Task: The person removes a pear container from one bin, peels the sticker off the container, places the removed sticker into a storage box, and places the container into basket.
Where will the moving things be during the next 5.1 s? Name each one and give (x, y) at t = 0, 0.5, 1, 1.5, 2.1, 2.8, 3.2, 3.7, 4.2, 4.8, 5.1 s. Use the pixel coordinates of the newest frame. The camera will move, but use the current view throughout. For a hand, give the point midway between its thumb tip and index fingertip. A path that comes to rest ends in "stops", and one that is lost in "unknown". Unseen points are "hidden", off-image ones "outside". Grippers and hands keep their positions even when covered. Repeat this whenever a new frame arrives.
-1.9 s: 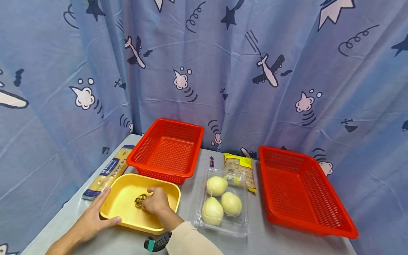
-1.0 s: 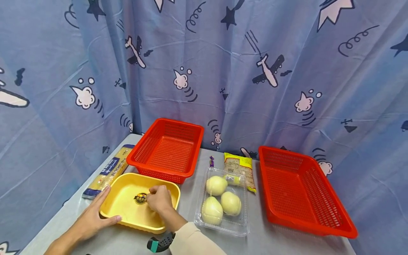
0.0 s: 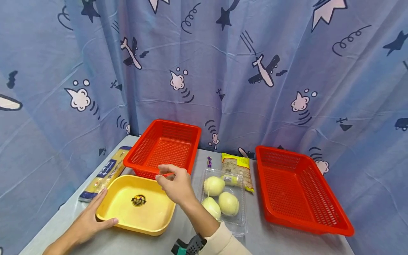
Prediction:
right hand: (164, 172) (176, 169) (196, 168) (221, 174) (243, 178) (252, 183) (250, 188) (247, 192) (245, 192) stops

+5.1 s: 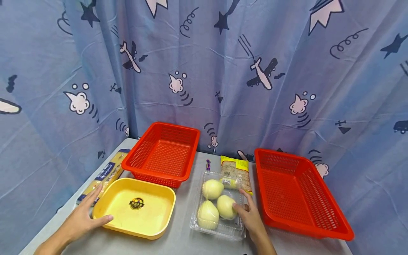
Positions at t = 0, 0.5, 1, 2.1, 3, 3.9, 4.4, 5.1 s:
left hand: (115, 197) (121, 192) (128, 187) (169, 180) (200, 186) (215, 189) (216, 190) (217, 192)

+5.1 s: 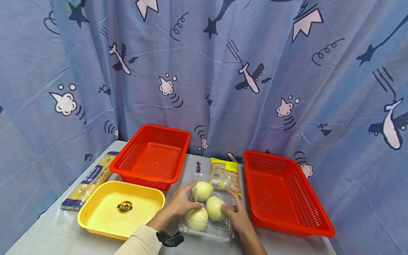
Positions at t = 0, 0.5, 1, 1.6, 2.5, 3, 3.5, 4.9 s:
clear plastic container of pears: (208, 206) (208, 206) (209, 204) (210, 198) (200, 184) (190, 172) (178, 161) (159, 148)
left hand: (207, 193) (207, 195) (208, 194) (208, 186) (198, 171) (189, 159) (178, 150) (158, 141)
right hand: (232, 196) (229, 196) (230, 195) (233, 189) (224, 176) (216, 164) (203, 155) (180, 145)

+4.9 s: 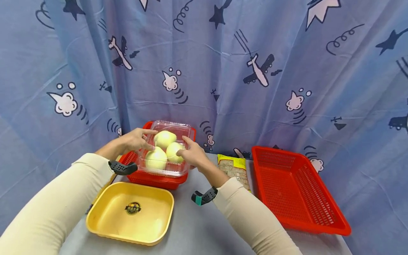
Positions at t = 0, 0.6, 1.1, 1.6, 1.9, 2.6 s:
clear plastic container of pears: (166, 149) (160, 149) (159, 151) (160, 155) stops
left hand: (164, 140) (158, 143) (157, 146) (155, 150) (156, 152) (156, 154)
right hand: (187, 144) (180, 147) (179, 151) (179, 156) (178, 157) (176, 159)

